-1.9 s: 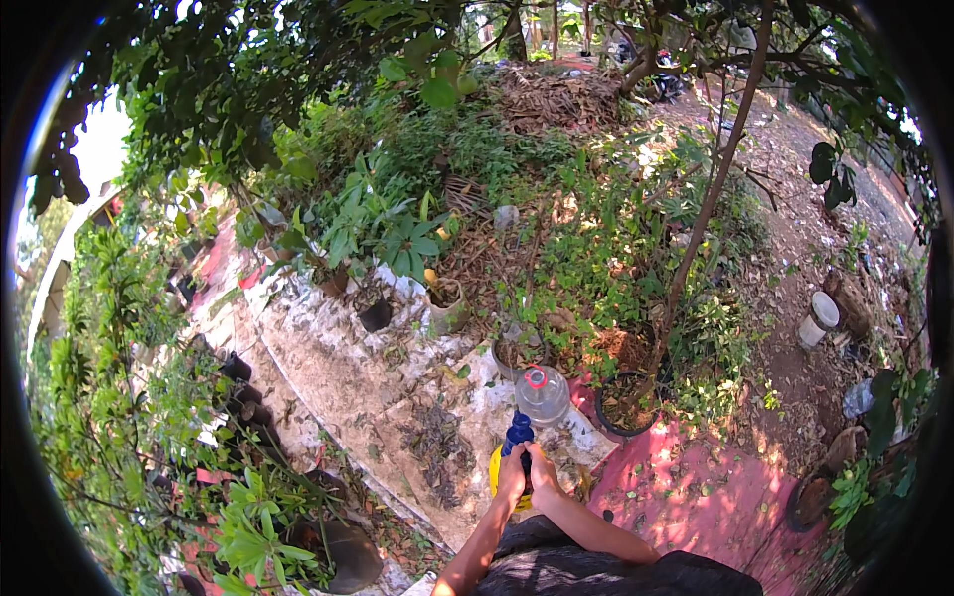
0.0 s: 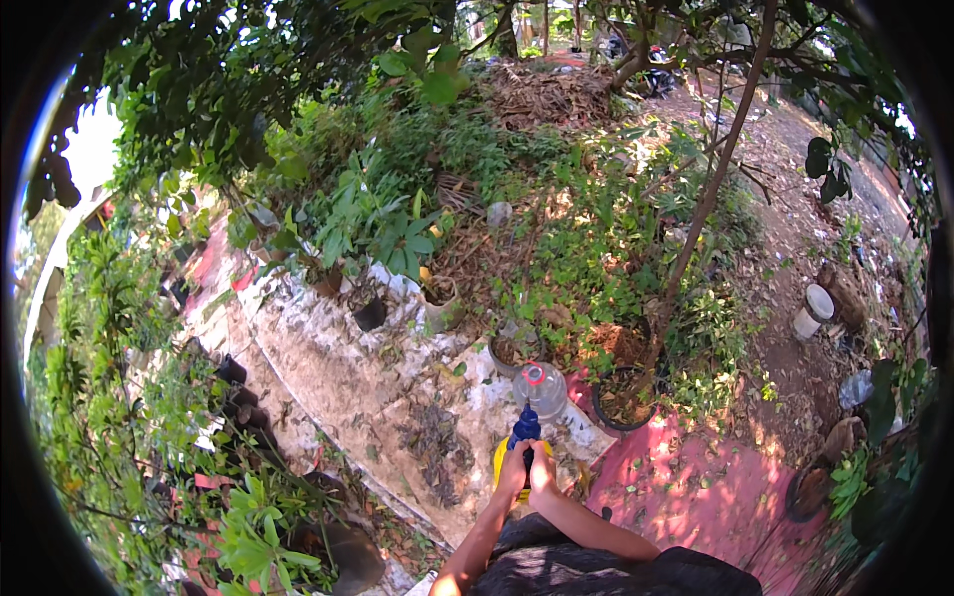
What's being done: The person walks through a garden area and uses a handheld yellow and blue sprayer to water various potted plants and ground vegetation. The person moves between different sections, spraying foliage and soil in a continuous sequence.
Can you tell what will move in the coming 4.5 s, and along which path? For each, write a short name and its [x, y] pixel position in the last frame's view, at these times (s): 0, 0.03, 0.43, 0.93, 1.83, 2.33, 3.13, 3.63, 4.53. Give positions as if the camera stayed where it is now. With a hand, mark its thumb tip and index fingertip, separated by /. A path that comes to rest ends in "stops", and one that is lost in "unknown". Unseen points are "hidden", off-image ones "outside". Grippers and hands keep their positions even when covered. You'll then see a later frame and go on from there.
yellow and blue hand sprayer: [522, 446] [521, 444] [514, 441] [475, 450] [384, 419] [368, 399] [272, 435] [274, 464] [255, 455]
left hand: [527, 444]/[533, 446] [528, 444]/[533, 446] [521, 439]/[527, 440] [467, 441]/[490, 452] [381, 406]/[406, 412] [363, 396]/[387, 397] [266, 433]/[281, 425] [265, 463]/[278, 452] [252, 455]/[262, 443]
right hand: [535, 441]/[522, 444] [535, 440]/[522, 443] [528, 436]/[515, 437] [482, 443]/[477, 452] [392, 404]/[392, 418] [370, 389]/[374, 401] [274, 427]/[285, 433] [263, 456]/[275, 461] [255, 450]/[262, 445]

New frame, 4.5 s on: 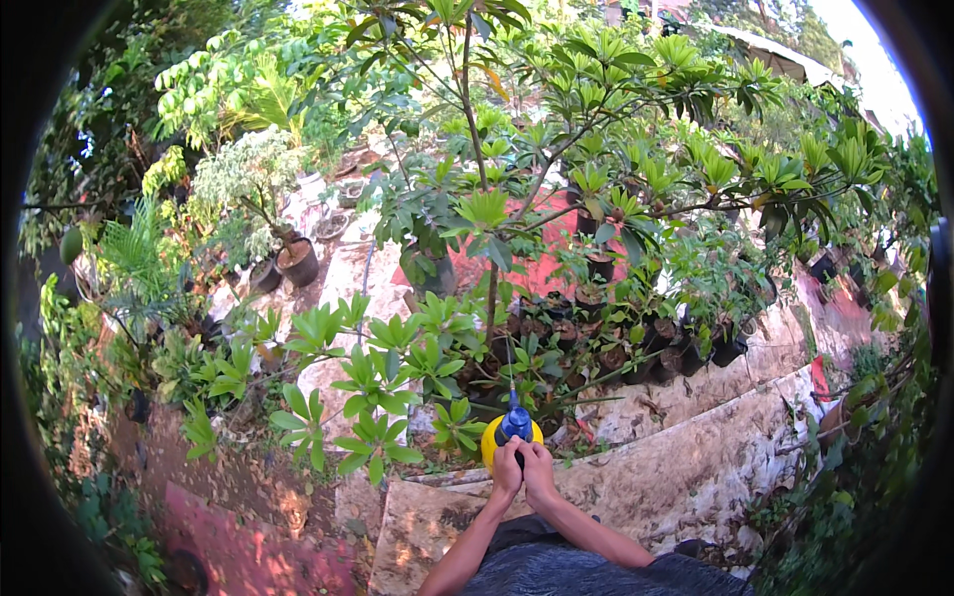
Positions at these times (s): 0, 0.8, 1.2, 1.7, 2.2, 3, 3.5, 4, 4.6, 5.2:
yellow and blue hand sprayer: [513, 437] [498, 452] [498, 447] [507, 441] [504, 458] [497, 470] [492, 476] [483, 474] [489, 470] [521, 461]
left hand: [511, 436]/[524, 453] [496, 447]/[513, 455] [498, 449]/[512, 461] [508, 448]/[520, 463] [502, 449]/[518, 460] [500, 454]/[513, 465] [496, 459]/[509, 468] [484, 460]/[498, 469] [490, 456]/[504, 466] [530, 452]/[537, 473]
right hand: [520, 440]/[521, 453] [506, 450]/[500, 462] [507, 452]/[509, 466] [516, 452]/[519, 465] [511, 455]/[507, 469] [507, 460]/[497, 468] [502, 464]/[494, 471] [490, 465]/[483, 472] [499, 461]/[489, 469] [538, 459]/[522, 464]

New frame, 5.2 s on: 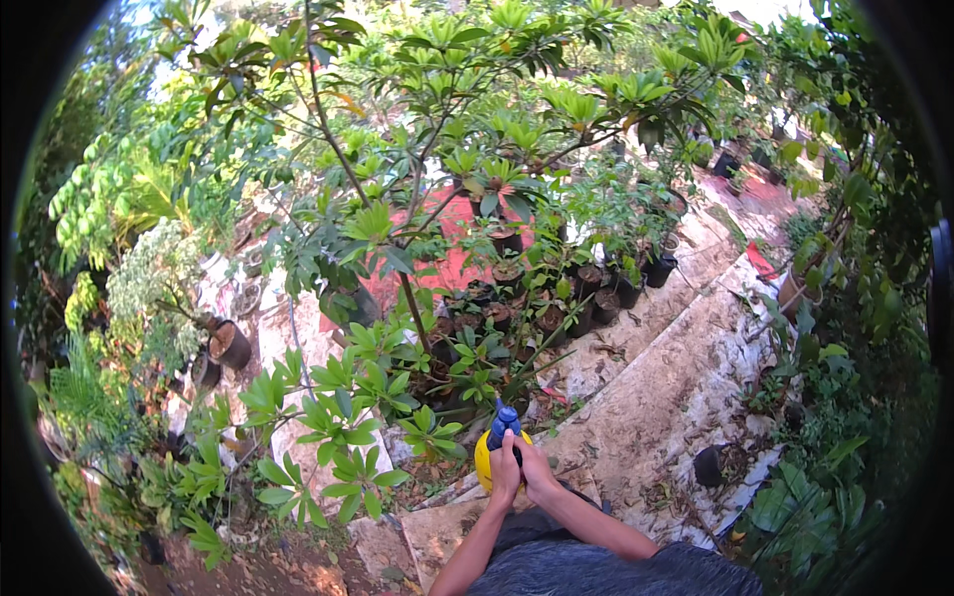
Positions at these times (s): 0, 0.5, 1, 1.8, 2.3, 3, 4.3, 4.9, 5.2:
yellow and blue hand sprayer: [501, 444] [574, 441] [654, 395] [721, 360] [744, 346] [755, 357] [742, 389] [726, 389] [712, 387]
left hand: [505, 433]/[521, 450] [581, 435]/[580, 462] [664, 388]/[657, 414] [730, 358]/[717, 379] [755, 345]/[740, 363] [763, 356]/[751, 372] [755, 394]/[741, 404] [734, 395]/[719, 406] [721, 395]/[706, 406]
right hand: [515, 436]/[503, 447] [589, 441]/[572, 451] [665, 399]/[651, 403] [728, 368]/[718, 365] [751, 355]/[742, 351] [764, 360]/[755, 358] [754, 396]/[744, 392] [734, 396]/[725, 391] [725, 394]/[715, 390]

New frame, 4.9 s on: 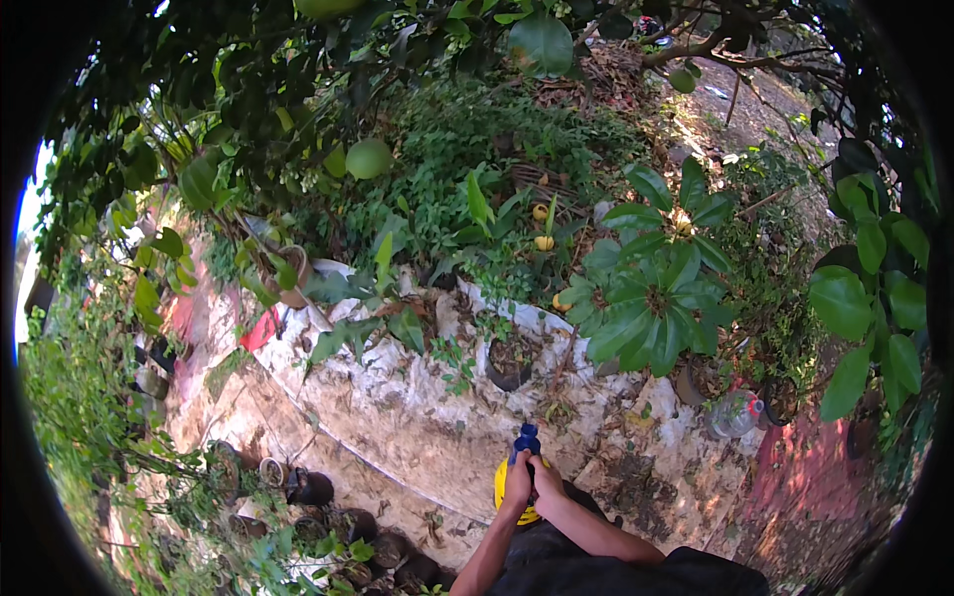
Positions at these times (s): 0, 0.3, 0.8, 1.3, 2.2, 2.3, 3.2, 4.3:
yellow and blue hand sprayer: [519, 463] [522, 481] [540, 491] [548, 496] [538, 483] [534, 480] [393, 488] [252, 435]
left hand: [521, 449]/[535, 459] [525, 464]/[539, 475] [539, 479]/[552, 491] [543, 485]/[559, 496] [536, 473]/[550, 484] [532, 469]/[545, 481] [388, 484]/[422, 492] [280, 434]/[307, 430]
right hand: [530, 455]/[526, 467] [533, 468]/[528, 480] [547, 485]/[541, 492] [556, 494]/[549, 496] [544, 478]/[538, 485] [540, 475]/[533, 481] [394, 476]/[406, 455] [194, 389]/[209, 384]

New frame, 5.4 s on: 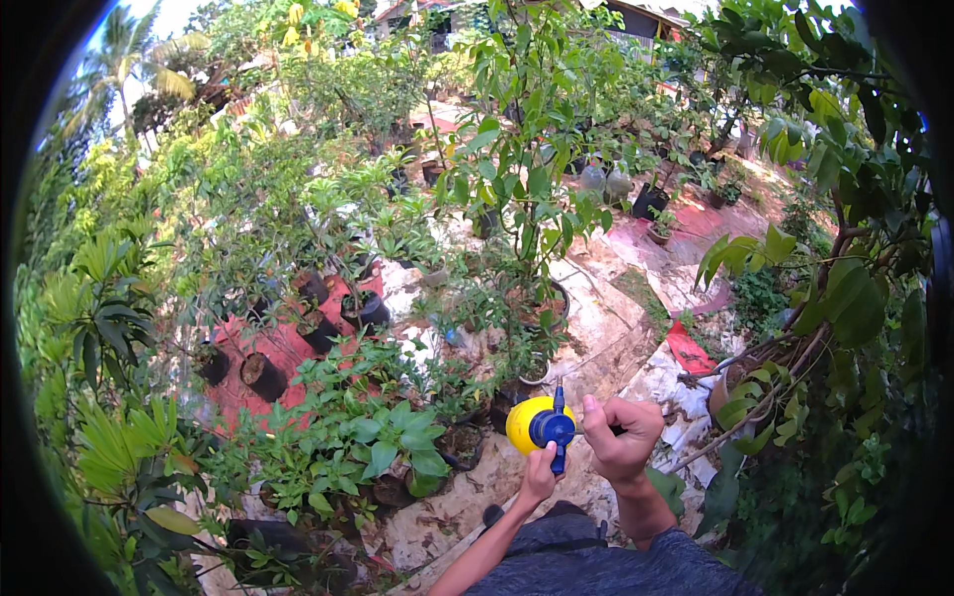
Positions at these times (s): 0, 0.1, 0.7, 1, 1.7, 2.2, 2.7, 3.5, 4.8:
yellow and blue hand sprayer: [543, 426] [546, 426] [555, 424] [561, 404] [565, 383] [565, 389] [572, 386] [567, 406] [588, 397]
left hand: [546, 440]/[559, 470] [546, 438]/[561, 467] [561, 422]/[578, 446] [569, 407]/[584, 426] [562, 389]/[581, 416] [570, 394]/[585, 417] [567, 400]/[584, 425] [573, 406]/[585, 431] [580, 402]/[597, 429]
right hand: [586, 399]/[598, 431] [582, 389]/[596, 419] [549, 386]/[563, 397] [560, 368]/[573, 383] [599, 318]/[615, 342] [563, 351]/[579, 370] [601, 330]/[616, 358] [571, 361]/[584, 378] [617, 325]/[632, 352]

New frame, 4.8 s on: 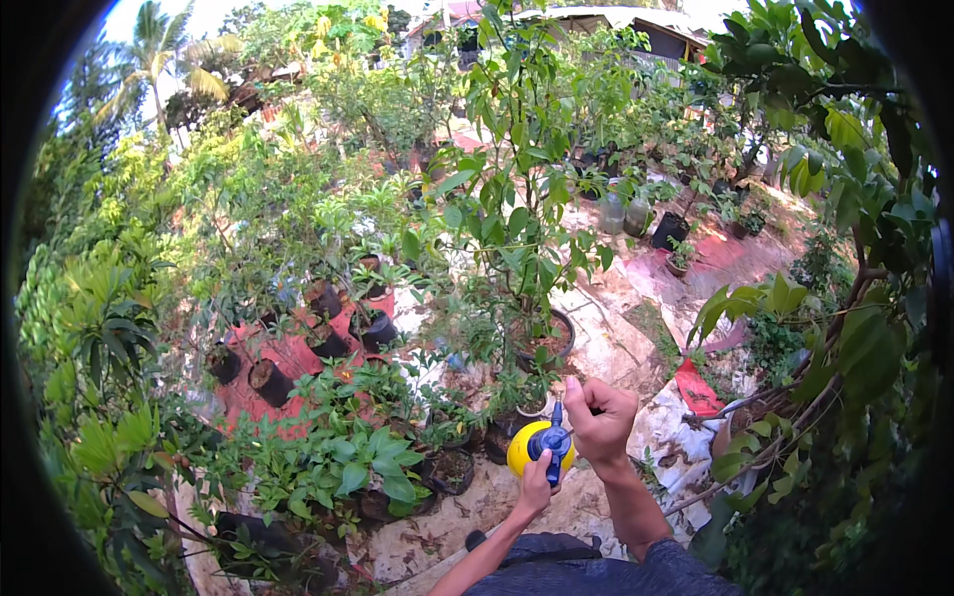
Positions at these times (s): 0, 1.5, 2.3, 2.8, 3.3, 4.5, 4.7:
right hand: [568, 385]/[582, 414] [552, 372]/[573, 399] [541, 408]/[562, 430] [564, 393]/[581, 412] [536, 399]/[554, 419] [544, 415]/[552, 414] [554, 425]/[558, 431]

